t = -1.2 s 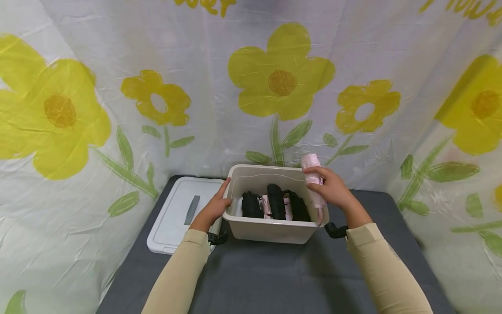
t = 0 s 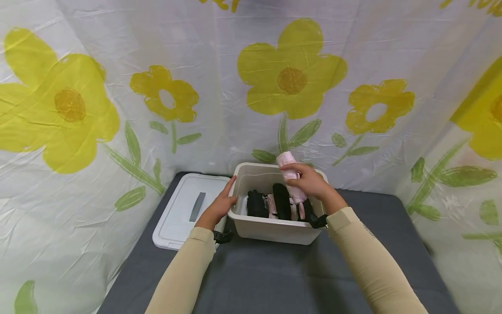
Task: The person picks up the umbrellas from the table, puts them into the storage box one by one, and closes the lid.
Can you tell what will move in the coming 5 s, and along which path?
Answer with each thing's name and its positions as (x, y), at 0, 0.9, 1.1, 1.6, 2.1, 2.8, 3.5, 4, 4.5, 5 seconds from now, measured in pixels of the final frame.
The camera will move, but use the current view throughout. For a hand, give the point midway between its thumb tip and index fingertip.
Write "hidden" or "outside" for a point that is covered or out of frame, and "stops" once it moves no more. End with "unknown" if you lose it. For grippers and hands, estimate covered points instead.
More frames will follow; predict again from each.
pink folded umbrella: (293, 178) (281, 183) (278, 185) (276, 187) (263, 201) stops
left hand: (231, 187) (231, 187) (231, 187) (231, 187) (231, 187) (231, 187) (229, 184) (213, 186) (203, 198) (197, 204)
right hand: (279, 174) (267, 180) (265, 181) (262, 184) (260, 186) (266, 189) (280, 195) (292, 203) (302, 213) (306, 223)

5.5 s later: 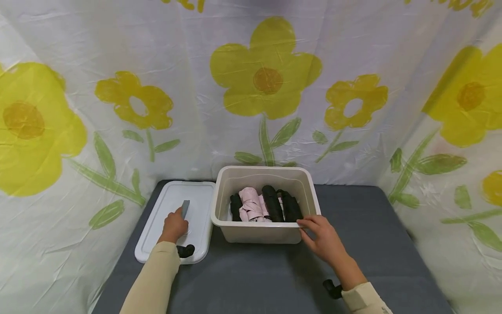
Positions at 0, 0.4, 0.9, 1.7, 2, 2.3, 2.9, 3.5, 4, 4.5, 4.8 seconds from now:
white box lid with gray handle: (178, 220) (178, 220) (173, 222) (166, 216) (163, 210) (161, 208) (165, 200) (168, 199) (170, 199) (174, 197) (176, 196)
left hand: (179, 214) (177, 218) (174, 219) (165, 209) (161, 203) (159, 200) (160, 198) (160, 198) (165, 198) (170, 196) (172, 194)

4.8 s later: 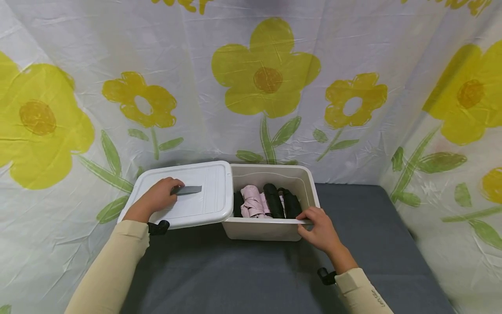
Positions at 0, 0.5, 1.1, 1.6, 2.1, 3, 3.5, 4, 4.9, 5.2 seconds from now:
white box lid with gray handle: (179, 193) (183, 192) (188, 191) (191, 191) (196, 190) (205, 191) (211, 191) (215, 190) (224, 190) (226, 190)
left hand: (175, 191) (179, 189) (184, 187) (188, 187) (193, 186) (200, 187) (207, 187) (212, 186) (219, 186) (221, 186)

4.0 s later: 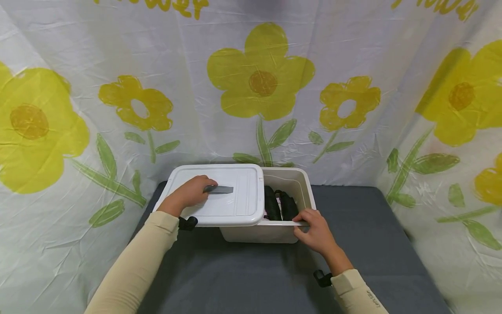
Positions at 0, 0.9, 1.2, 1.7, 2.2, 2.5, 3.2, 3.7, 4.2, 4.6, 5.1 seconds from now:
white box lid with gray handle: (212, 193) (220, 193) (222, 192) (228, 193) (233, 192) (237, 193) (246, 193) (251, 194) (255, 193) (256, 194) (261, 194)
left hand: (208, 188) (216, 189) (218, 188) (223, 188) (228, 188) (232, 188) (241, 189) (247, 189) (251, 189) (252, 189) (257, 189)
right hand: (290, 225) (290, 224) (290, 225) (290, 226) (290, 226) (289, 223) (279, 223) (279, 221) (284, 222) (286, 222) (291, 222)

